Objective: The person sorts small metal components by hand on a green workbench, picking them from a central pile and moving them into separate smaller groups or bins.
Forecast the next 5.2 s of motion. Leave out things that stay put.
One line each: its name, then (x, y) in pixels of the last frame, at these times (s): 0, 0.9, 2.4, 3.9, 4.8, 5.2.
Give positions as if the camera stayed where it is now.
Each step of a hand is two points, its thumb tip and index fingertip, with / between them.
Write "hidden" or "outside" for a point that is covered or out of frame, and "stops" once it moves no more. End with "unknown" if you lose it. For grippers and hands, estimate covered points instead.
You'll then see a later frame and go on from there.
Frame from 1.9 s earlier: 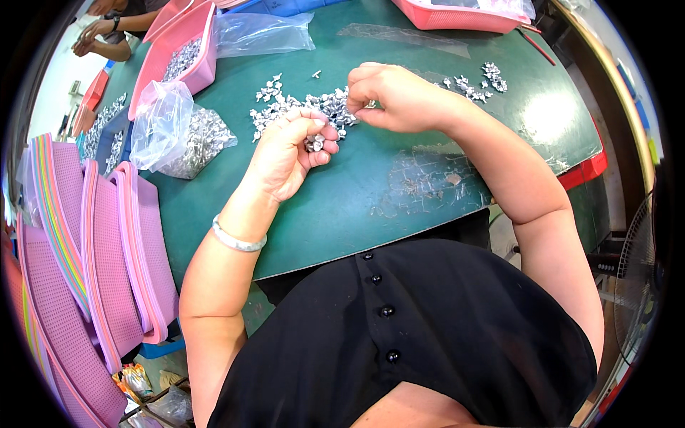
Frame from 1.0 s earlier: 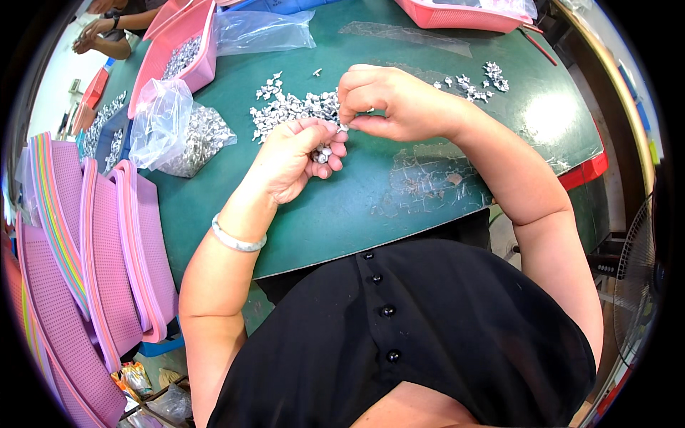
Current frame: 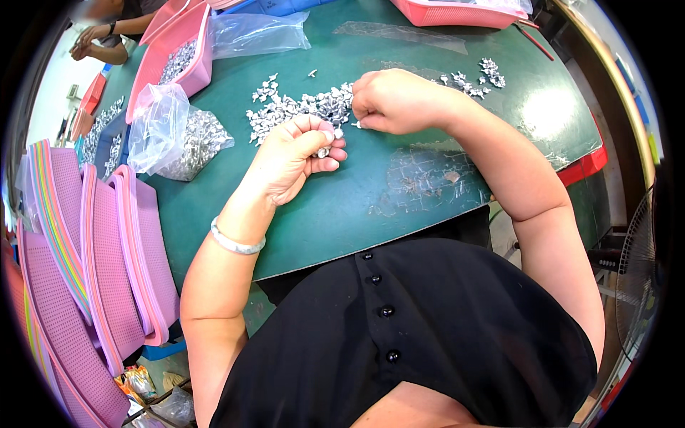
handful of small metal components: (322, 152) (325, 153) (315, 142) (298, 137) (310, 147) (313, 149)
small silver metal component: (358, 124) (336, 121) hidden hidden hidden hidden
left hand: (328, 134)/(333, 130) (334, 127)/(341, 133) (319, 123)/(321, 124) (298, 107)/(307, 115) (319, 119)/(331, 125) (321, 118)/(333, 126)
right hand: (372, 121)/(371, 116) (351, 119)/(349, 113) (358, 110)/(354, 105) (344, 119)/(345, 116) (339, 114)/(320, 99) (342, 121)/(312, 102)

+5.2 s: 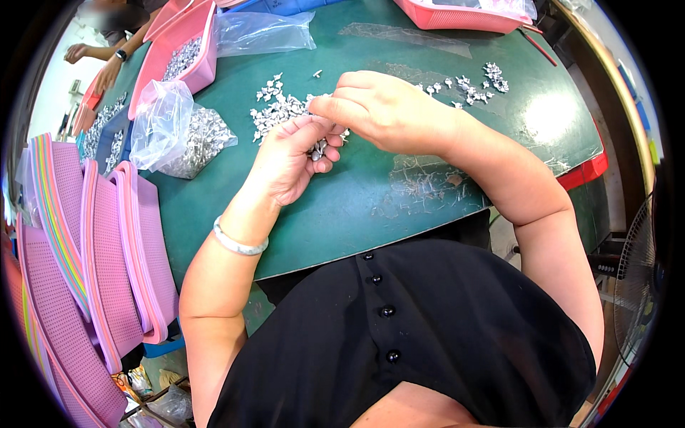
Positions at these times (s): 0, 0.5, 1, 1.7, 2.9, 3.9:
right hand: (347, 122)/(318, 103) (349, 115)/(337, 102) (350, 120)/(341, 108) (359, 102)/(353, 96) (353, 113)/(354, 107) (353, 89)/(351, 85)

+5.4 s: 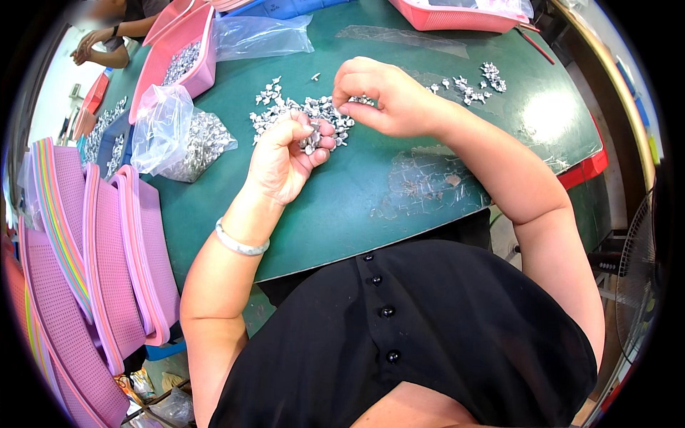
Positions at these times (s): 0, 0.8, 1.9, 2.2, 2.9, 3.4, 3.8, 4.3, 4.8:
handful of small metal components: (309, 140) (318, 150) (310, 140) (310, 145) (321, 155) (321, 156) (319, 155) (308, 144) (315, 151)
left hand: (306, 123)/(306, 125) (325, 122)/(331, 124) (305, 122)/(310, 121) (310, 119)/(320, 122) (330, 128)/(335, 134) (331, 130)/(336, 132) (328, 130)/(331, 132) (305, 123)/(311, 122) (319, 123)/(329, 128)
right hand: (349, 108)/(344, 102) (341, 115)/(340, 106) (355, 120)/(355, 117) (354, 116)/(351, 112) (354, 112)/(345, 107) (356, 113)/(350, 109) (356, 122)/(351, 117) (357, 120)/(356, 117) (359, 107)/(361, 102)

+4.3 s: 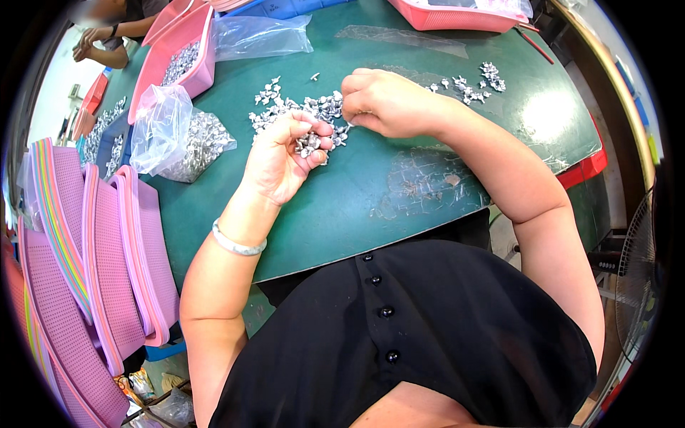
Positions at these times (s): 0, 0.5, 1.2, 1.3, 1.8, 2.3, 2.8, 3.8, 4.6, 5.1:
handful of small metal components: (307, 143) (314, 151) (308, 147) (308, 146) (310, 149) (313, 151) (315, 153) (315, 151) (307, 153) (313, 156)
small silver metal component: hidden hidden hidden hidden hidden hidden hidden hidden (372, 119) (358, 120)
left hand: (304, 123)/(310, 122) (318, 123)/(328, 128) (312, 118)/(324, 125) (311, 118)/(323, 126) (315, 119)/(327, 127) (318, 119)/(333, 129) (323, 125)/(329, 131) (318, 130)/(319, 133) (315, 127)/(310, 127) (322, 126)/(333, 131)
right hand: (356, 120)/(355, 117) (358, 107)/(360, 102) (419, 88)/(417, 81) (394, 96)/(393, 90) (378, 94)/(379, 93) (351, 113)/(350, 109) (352, 110)/(349, 105) (373, 110)/(379, 107) (382, 118)/(388, 110) (367, 118)/(370, 112)

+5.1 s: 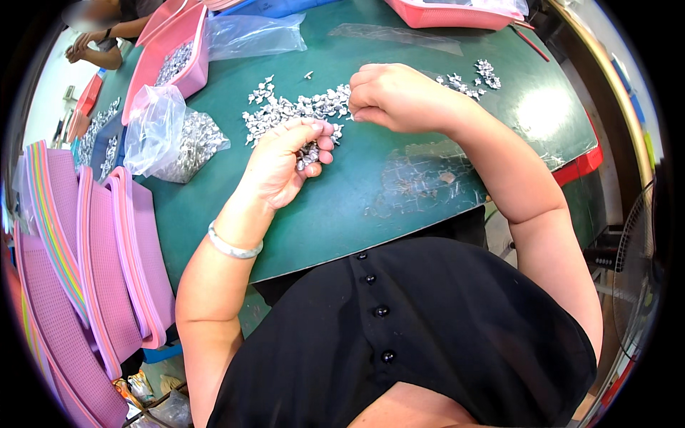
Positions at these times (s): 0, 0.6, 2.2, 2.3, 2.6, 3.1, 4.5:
small silver metal component: (352, 118) (338, 128) (325, 116) stops
left hand: (316, 125)/(327, 129) (327, 130)/(336, 138) (316, 120)/(324, 123) (315, 119)/(322, 121) stops
right hand: (361, 116)/(364, 110) (350, 130)/(351, 120) (337, 117)/(337, 111) (335, 118)/(339, 111) (331, 118)/(336, 111) (330, 119)/(332, 106) (329, 123)/(335, 112)

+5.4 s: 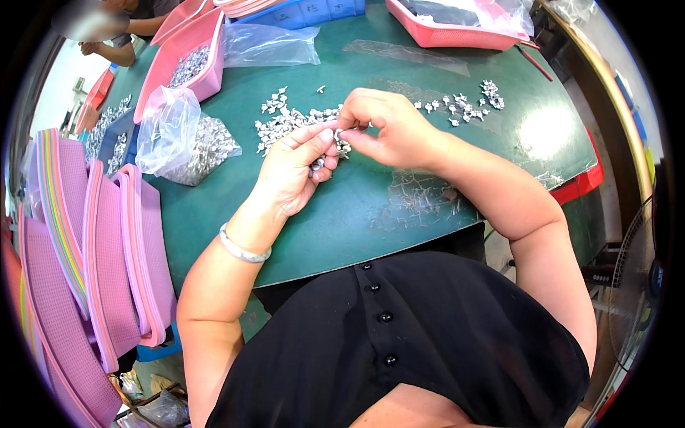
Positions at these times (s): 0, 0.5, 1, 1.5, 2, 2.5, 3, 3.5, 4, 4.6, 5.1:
small silver metal component: hidden hidden (366, 122) (350, 130) (339, 133) (338, 132) (334, 132) (334, 133) (333, 136) hidden hidden
left hand: (327, 131)/(339, 126) (323, 129)/(339, 137) (323, 133)/(341, 140) (329, 137)/(344, 142) (326, 138)/(338, 138) (323, 136)/(335, 136) (324, 130)/(329, 138) (325, 133)/(333, 135) (323, 134)/(332, 130) (316, 130)/(328, 136) (328, 136)/(341, 138)
right hand: (350, 135)/(351, 125) (424, 103)/(422, 98) (373, 120)/(369, 117) (361, 127)/(360, 121) (351, 136)/(353, 126) (349, 138)/(351, 126) (353, 120)/(352, 113) (353, 123)/(352, 118) (365, 109)/(360, 105) (364, 121)/(361, 118) (354, 127)/(352, 120)

